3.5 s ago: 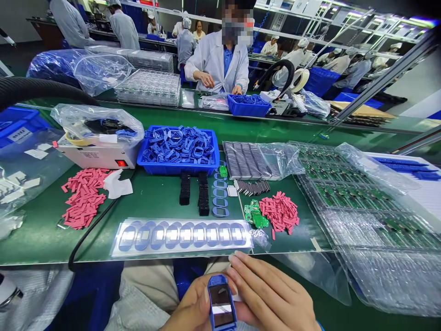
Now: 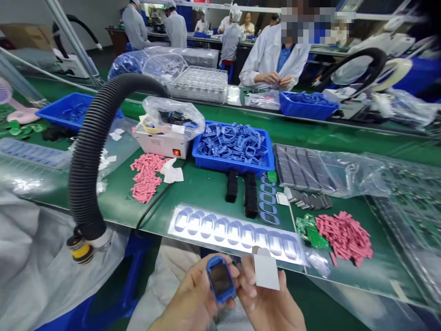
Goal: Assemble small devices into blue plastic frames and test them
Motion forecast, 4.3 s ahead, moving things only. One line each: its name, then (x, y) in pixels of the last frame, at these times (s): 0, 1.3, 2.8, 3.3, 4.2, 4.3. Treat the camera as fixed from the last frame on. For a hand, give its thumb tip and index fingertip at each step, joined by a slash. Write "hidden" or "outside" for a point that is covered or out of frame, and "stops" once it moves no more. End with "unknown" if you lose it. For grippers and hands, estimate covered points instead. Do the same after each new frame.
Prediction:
blue plastic frame with display: (220, 279) (269, 275) (281, 290) (280, 290) (286, 286) (286, 286)
white backlight panel: (266, 270) (273, 277) (281, 288) (280, 288) (284, 284) (286, 285)
left hand: (208, 276)/(226, 264) (270, 285)/(264, 258) (273, 280)/(281, 273) (273, 280)/(278, 271) (280, 289)/(277, 262) (280, 291)/(276, 262)
right hand: (278, 274)/(250, 260) (281, 295)/(279, 288) (319, 301)/(315, 307) (322, 312)/(308, 306) (298, 313)/(306, 282) (296, 309)/(301, 281)

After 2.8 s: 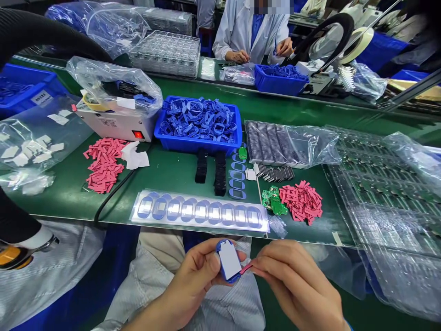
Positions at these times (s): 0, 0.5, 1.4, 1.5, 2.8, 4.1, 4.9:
blue plastic frame with display: (228, 261) (226, 262) (230, 257) (230, 257) (214, 235) (223, 247) (223, 246)
left hand: (219, 254)/(232, 245) (219, 254)/(229, 244) (221, 262)/(225, 236) (220, 264)/(224, 237) (209, 225)/(216, 219) (222, 251)/(225, 240) (223, 250)/(226, 240)
right hand: (260, 264)/(255, 270) (263, 272)/(250, 271) (238, 279)/(249, 250) (236, 276)/(244, 250) (256, 232)/(245, 226) (238, 224)/(231, 212) (239, 226)/(229, 213)

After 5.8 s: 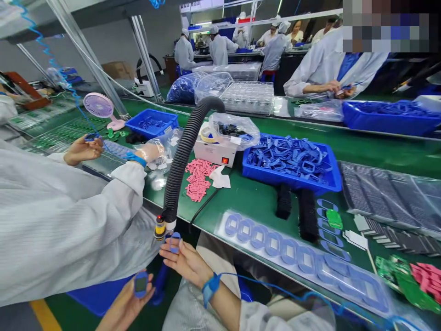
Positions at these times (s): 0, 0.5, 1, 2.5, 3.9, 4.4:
blue plastic frame with display: (141, 284) (176, 248) (173, 285) (325, 285) (337, 297) (336, 288)
blue oval faceplate: (174, 243) (177, 245) (174, 284) (328, 285) hidden hidden
left hand: (140, 279)/(144, 271) (173, 244)/(178, 240) (167, 276)/(175, 269) (323, 293)/(320, 272) (344, 302)/(345, 298) (316, 284)/(335, 284)
right hand: (180, 237)/(164, 243) (186, 236)/(177, 238) (196, 270)/(186, 273) (336, 307)/(359, 277) (351, 306)/(347, 302) (336, 288)/(343, 283)

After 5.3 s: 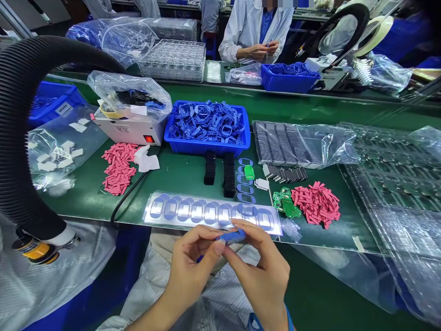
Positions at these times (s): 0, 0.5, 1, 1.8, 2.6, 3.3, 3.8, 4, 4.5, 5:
blue plastic frame with display: (231, 237) (232, 254) (234, 254) (275, 269) (217, 243) (224, 239) (218, 242) (223, 245) (232, 255) (237, 254)
white backlight panel: hidden hidden (234, 250) (255, 264) (218, 239) (227, 237) (223, 238) hidden hidden hidden
pink connector strip: hidden hidden hidden (259, 280) (225, 251) (235, 250) hidden hidden hidden hidden
green circuit board: (249, 172) (249, 172) (249, 172) (249, 172) (246, 190) (241, 218) (242, 246) (241, 247) (239, 252) (241, 252)
left hand: (221, 241)/(222, 241) (223, 253)/(228, 250) (228, 267)/(225, 247) (250, 256)/(253, 234) (213, 238)/(225, 221) (217, 235)/(230, 221) (230, 253)/(224, 225) (235, 261)/(226, 231) (239, 262)/(230, 233) (240, 262)/(235, 231)
right hand: (227, 243)/(236, 229) (240, 254)/(237, 252) (243, 264)/(250, 236) (290, 217)/(283, 211) (257, 189)/(250, 188) (252, 230)/(243, 205) (251, 263)/(244, 232) (252, 261)/(241, 235) (253, 263)/(241, 237) (260, 264)/(249, 246)

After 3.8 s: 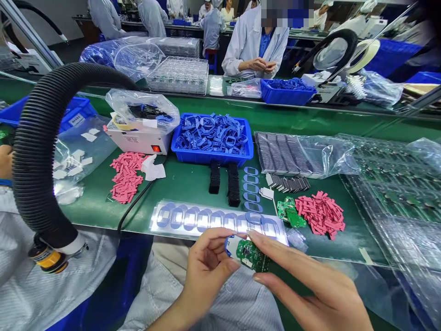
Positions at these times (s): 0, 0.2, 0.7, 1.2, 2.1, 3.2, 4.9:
blue plastic frame with display: (236, 249) (243, 254) (254, 264) (257, 264) (291, 269) (280, 244) (291, 108)
green circuit board: (252, 256) (250, 257) (249, 261) (251, 262) hidden (260, 264) hidden
left hand: (242, 263)/(235, 234) (247, 271)/(236, 240) (250, 273)/(240, 242) (251, 272)/(244, 241) (263, 278)/(278, 262) (261, 279)/(259, 244) unknown
right hand: (262, 273)/(255, 242) (263, 271)/(252, 244) (264, 273)/(253, 247) (270, 274)/(262, 255) (272, 276)/(268, 267) (270, 281)/(274, 250) (233, 201)/(242, 205)

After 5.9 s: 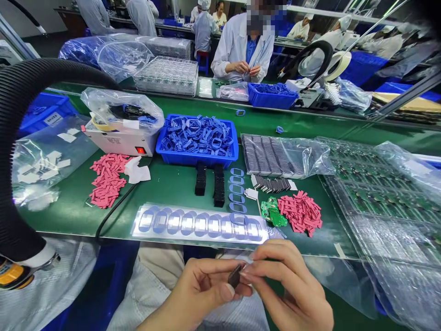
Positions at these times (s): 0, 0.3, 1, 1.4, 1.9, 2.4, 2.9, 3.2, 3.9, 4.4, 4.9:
dark LCD glass panel: (235, 276) (239, 276) (248, 279) (253, 282) (256, 285) (258, 290) (259, 278) (244, 259) (254, 293) stops
left hand: (234, 289)/(248, 266) (241, 293)/(250, 264) (252, 298)/(254, 267) (256, 299)/(259, 268) (262, 304)/(264, 271) (268, 314)/(270, 269) (264, 288)/(258, 262) (248, 266)/(244, 248) (240, 289)/(279, 316) (248, 300)/(256, 278) (255, 316)/(260, 285)
right hand: (252, 265)/(249, 273) (258, 265)/(252, 273) (260, 269)/(257, 276) (262, 269)/(261, 274) (268, 273)/(266, 279) (267, 276)/(267, 282) (298, 295)/(296, 302) (286, 238)/(288, 236) (248, 301)/(255, 286) (263, 285)/(265, 295) (263, 277)/(261, 283)

